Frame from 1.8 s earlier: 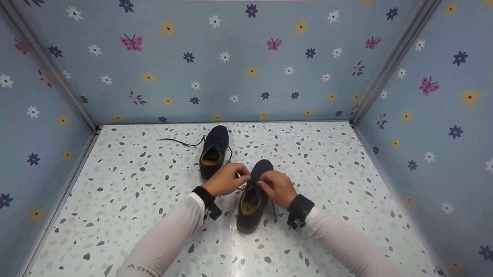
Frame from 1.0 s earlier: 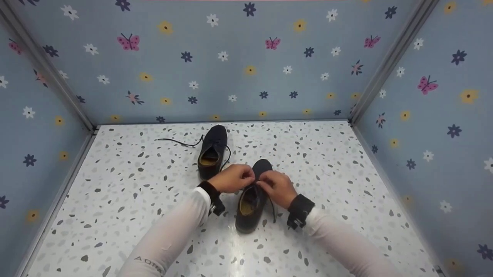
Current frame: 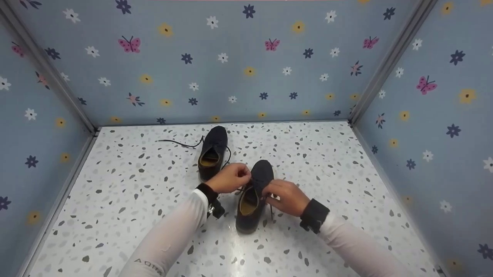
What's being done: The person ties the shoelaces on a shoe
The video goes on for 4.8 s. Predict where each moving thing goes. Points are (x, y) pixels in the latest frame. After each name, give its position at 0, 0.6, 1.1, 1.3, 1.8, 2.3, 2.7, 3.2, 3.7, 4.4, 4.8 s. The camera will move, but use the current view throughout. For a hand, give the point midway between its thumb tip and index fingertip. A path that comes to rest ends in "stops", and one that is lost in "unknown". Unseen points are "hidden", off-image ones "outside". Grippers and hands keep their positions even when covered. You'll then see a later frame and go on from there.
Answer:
left hand: (244, 175) (243, 172) (234, 174) (234, 174) (240, 175) (232, 170) (235, 172) (231, 173) (227, 173) (225, 176) (227, 179)
right hand: (258, 193) (266, 187) (270, 187) stops

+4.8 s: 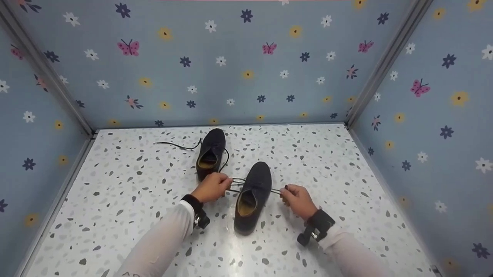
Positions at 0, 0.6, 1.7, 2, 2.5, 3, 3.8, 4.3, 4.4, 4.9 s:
dark navy lace-up shoe: (253, 199) (252, 198) (252, 199) (258, 198) (283, 173) (293, 160) stops
dark navy lace-up shoe: (211, 155) (211, 155) (211, 157) (211, 157) (211, 157) (211, 157) (213, 162) (224, 175) (227, 178) (239, 191)
left hand: (225, 181) (223, 178) (194, 157) (194, 161) (194, 161) (194, 161) (197, 168) (209, 184) (212, 187) (224, 201)
right hand: (276, 190) (272, 178) (254, 184) (261, 181) (287, 161) (298, 148) (288, 142) (255, 167) (253, 171) (251, 187)

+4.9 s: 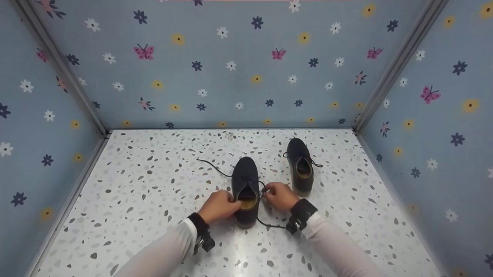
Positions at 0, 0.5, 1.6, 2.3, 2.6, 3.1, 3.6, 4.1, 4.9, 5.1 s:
left hand: (231, 202) (230, 192) (232, 160) (235, 151) (237, 150) (244, 152) (252, 158) (254, 165) (248, 165) (247, 165)
right hand: (258, 190) (266, 188) (271, 152) (275, 134) (265, 141) (265, 136) (257, 135) (252, 133) (260, 151) (261, 160)

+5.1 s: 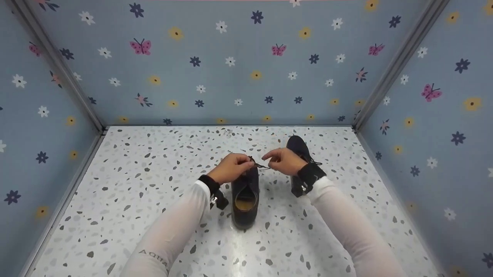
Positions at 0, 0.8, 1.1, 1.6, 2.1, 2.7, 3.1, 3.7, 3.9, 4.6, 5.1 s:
left hand: (246, 163) (244, 162) (243, 161) (243, 159) (242, 160) (242, 160) (240, 161) (234, 167) (233, 169) stops
right hand: (260, 158) (255, 164) (260, 158) (270, 162) (271, 172) (256, 171) (249, 180) (244, 178) (245, 176) (251, 164) (245, 172)

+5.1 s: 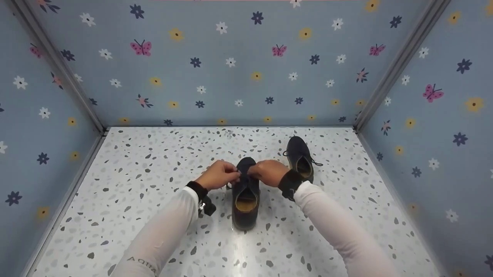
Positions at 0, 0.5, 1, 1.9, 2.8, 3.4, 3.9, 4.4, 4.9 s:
left hand: (234, 173) (234, 173) (234, 174) (231, 163) (214, 159) (205, 170) (198, 177) (205, 184) (206, 188)
right hand: (245, 173) (241, 174) (247, 173) (281, 163) (306, 161) (323, 172) (328, 180) (316, 188) (311, 194)

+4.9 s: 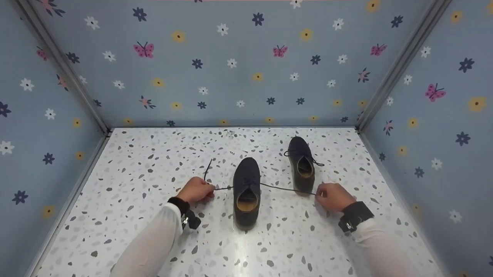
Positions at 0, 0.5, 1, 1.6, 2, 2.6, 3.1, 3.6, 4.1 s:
left hand: (207, 188) (215, 185) (227, 189) (226, 182) (226, 181) (228, 177) (230, 177) stops
right hand: (312, 194) (306, 194) (291, 195) (285, 197) (285, 191) (274, 161) (249, 132) (237, 139) (246, 162)

